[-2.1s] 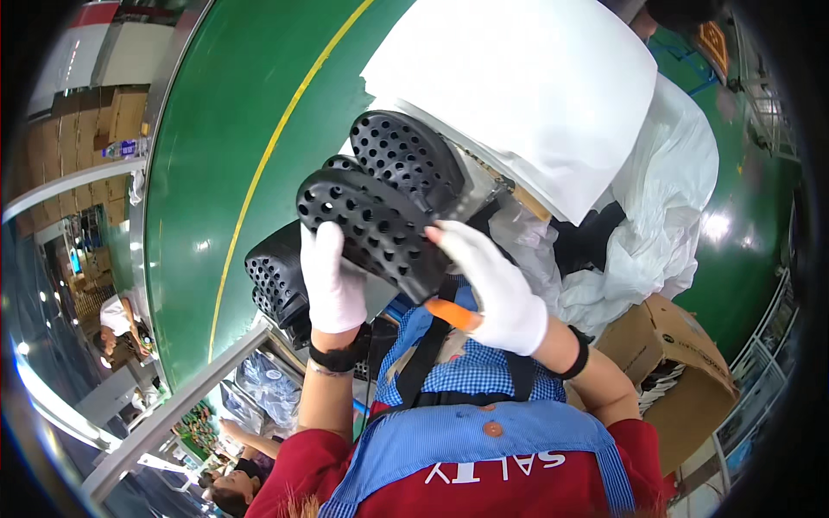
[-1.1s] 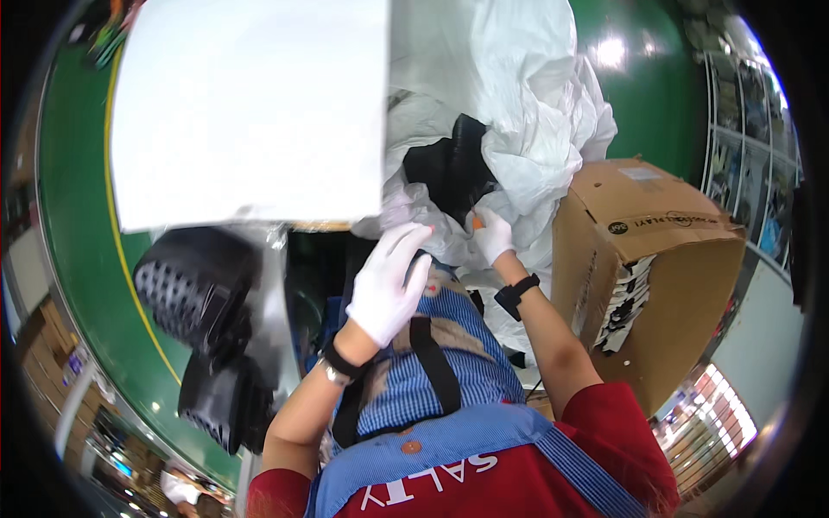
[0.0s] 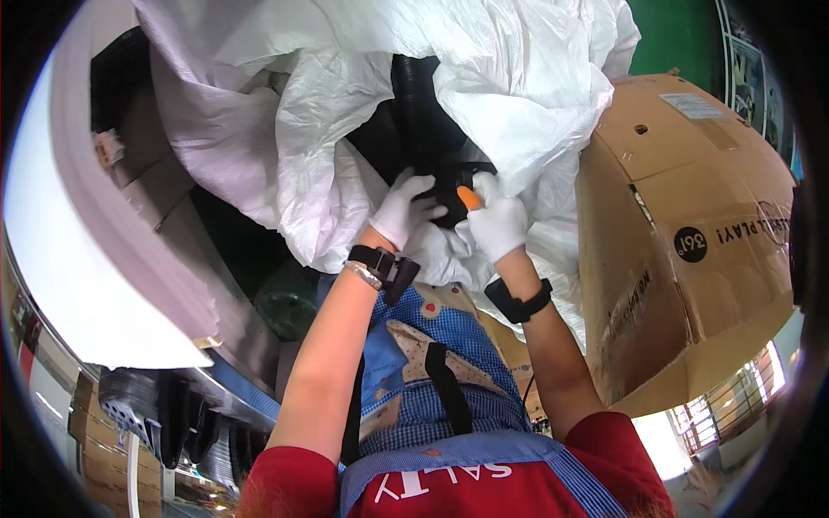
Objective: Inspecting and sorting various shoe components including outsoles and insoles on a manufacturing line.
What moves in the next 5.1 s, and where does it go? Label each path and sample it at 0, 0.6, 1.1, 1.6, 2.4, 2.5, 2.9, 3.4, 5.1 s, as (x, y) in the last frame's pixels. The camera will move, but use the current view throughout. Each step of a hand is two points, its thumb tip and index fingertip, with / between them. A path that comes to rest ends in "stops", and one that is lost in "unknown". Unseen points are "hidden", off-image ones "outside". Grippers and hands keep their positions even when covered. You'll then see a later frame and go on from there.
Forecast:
stack of black perforated shoe inserts: (386, 145) (399, 155) (389, 222) (138, 486) (174, 479) (170, 464) (177, 401) (176, 432) (176, 432)
white paper sheet: (58, 233) (58, 233) (58, 233) (58, 233) (58, 233) (58, 233) (58, 233) (58, 233) (43, 213)
single black perforated shoe insert: (464, 184) (483, 162) (462, 220) outside (171, 499) (166, 479) (173, 411) (171, 445) (171, 445)
left hand: (434, 180)/(425, 171) (455, 167)/(448, 180) (382, 249)/(405, 217) outside/(145, 501) (203, 508)/(174, 468) (198, 484)/(170, 456) (228, 421)/(212, 393) (219, 465)/(184, 453) (181, 475)/(158, 464)
right hand: (472, 202)/(472, 187) (505, 192)/(499, 181) (548, 269)/(521, 258) (569, 499)/outside outside/(143, 500) (217, 506)/(143, 487) (215, 442)/(157, 425) (103, 284)/(73, 249) (125, 273)/(110, 268)

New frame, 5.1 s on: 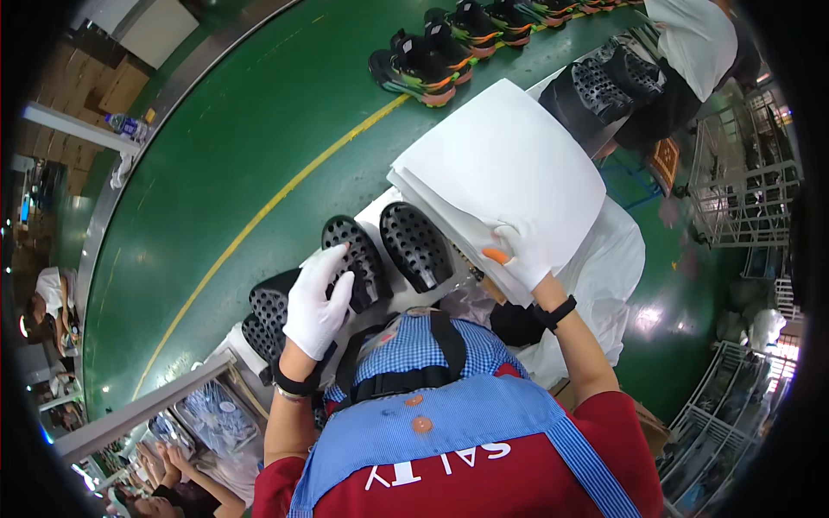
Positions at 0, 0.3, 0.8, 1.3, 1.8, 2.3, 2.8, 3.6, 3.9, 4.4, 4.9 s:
left hand: (349, 277)/(345, 250) (347, 251)/(343, 211) (442, 179)/(445, 168) (442, 146)/(437, 142) (435, 154)/(436, 124) (369, 309)/(361, 276) (377, 298)/(369, 271) (256, 358)/(231, 345) (271, 326)/(263, 314) (333, 304)/(314, 272) (425, 289)/(418, 265)
right hand: (496, 243)/(502, 237) (505, 234)/(507, 230) (569, 239)/(559, 228) (561, 255)/(572, 245) (505, 240)/(512, 221) (509, 232)/(510, 216) (511, 227)/(509, 213) (515, 222)/(517, 208) (513, 228)/(514, 212) (506, 231)/(506, 216) (501, 231)/(504, 221)

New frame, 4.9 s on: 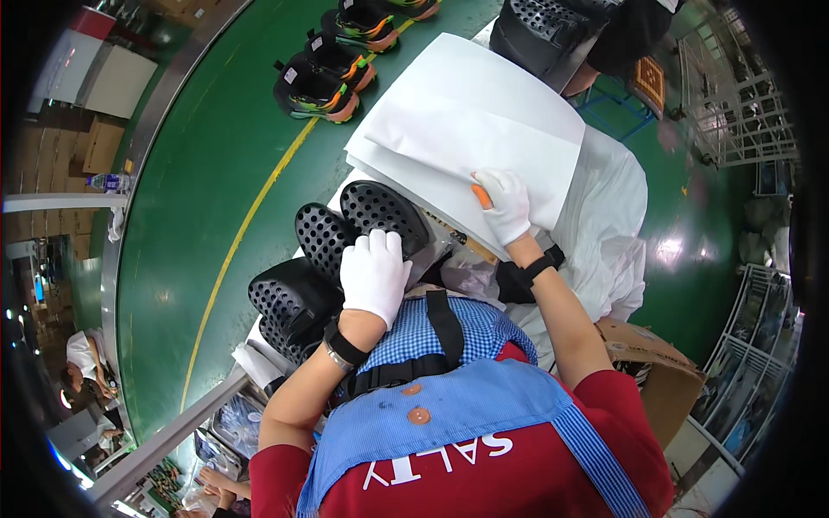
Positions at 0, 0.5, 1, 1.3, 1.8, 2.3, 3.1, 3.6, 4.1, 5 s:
white paper sheet: (473, 129) (477, 130) (491, 76) (449, 115) (451, 124) (458, 132) (435, 54) (430, 64) (467, 145) (456, 130)
black perforated shoe insert: (382, 215) (381, 224) (446, 132) (451, 169) (446, 175) (440, 177) (476, 177) (465, 197) (469, 208) (477, 228)
left hand: (405, 265)/(390, 242) (407, 281)/(390, 246) (433, 182)/(438, 147) (429, 192)/(437, 155) (436, 141)/(424, 139) (453, 137)/(436, 142) (435, 114)/(450, 88) (427, 125)/(434, 92) (480, 199)/(477, 160) (448, 96)/(449, 71)
right hand: (477, 188)/(477, 177) (476, 189)/(476, 179) (522, 137)/(519, 121) (472, 155)/(454, 136) (468, 174)/(452, 157) (463, 155)/(474, 145) (509, 106)/(494, 79) (493, 110)/(481, 97) (487, 119)/(486, 89) (501, 89)/(507, 64)

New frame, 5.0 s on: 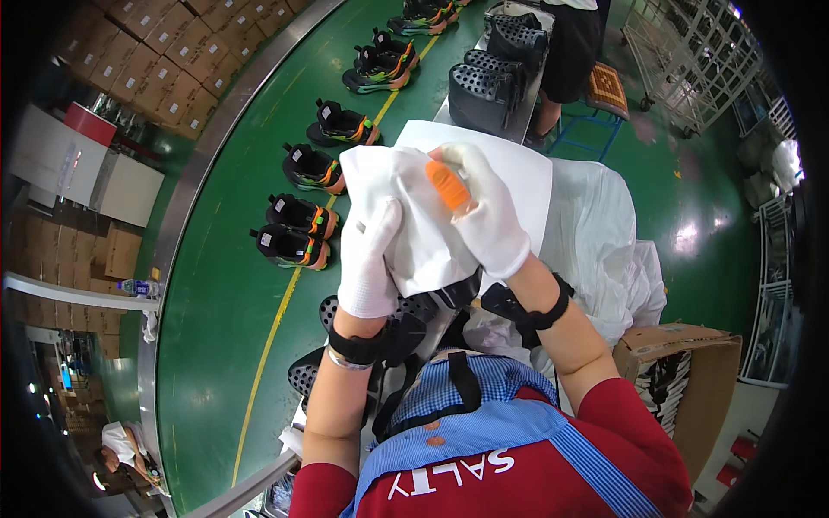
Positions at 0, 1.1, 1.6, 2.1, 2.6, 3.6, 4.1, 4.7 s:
white paper sheet: (412, 220) (442, 213) (353, 343) (287, 456) (310, 437) (323, 414) (311, 434) (306, 433)
black perforated shoe insert: (453, 290) (464, 304) (404, 397) (331, 480) (339, 448) hidden hidden hidden
left hand: (394, 200)/(397, 174) (452, 236)/(443, 208) (338, 338)/(292, 304) (246, 448)/(249, 426) (310, 444)/(285, 437) (330, 408)/(301, 410) (317, 424)/(300, 420) (314, 428)/(296, 424)
right hand: (439, 176)/(439, 153) (478, 172)/(460, 183) (363, 309)/(355, 301) (256, 448)/(267, 436) (290, 432)/(300, 425) (278, 361)/(273, 349) (476, 268)/(484, 246) (478, 279)/(483, 261)

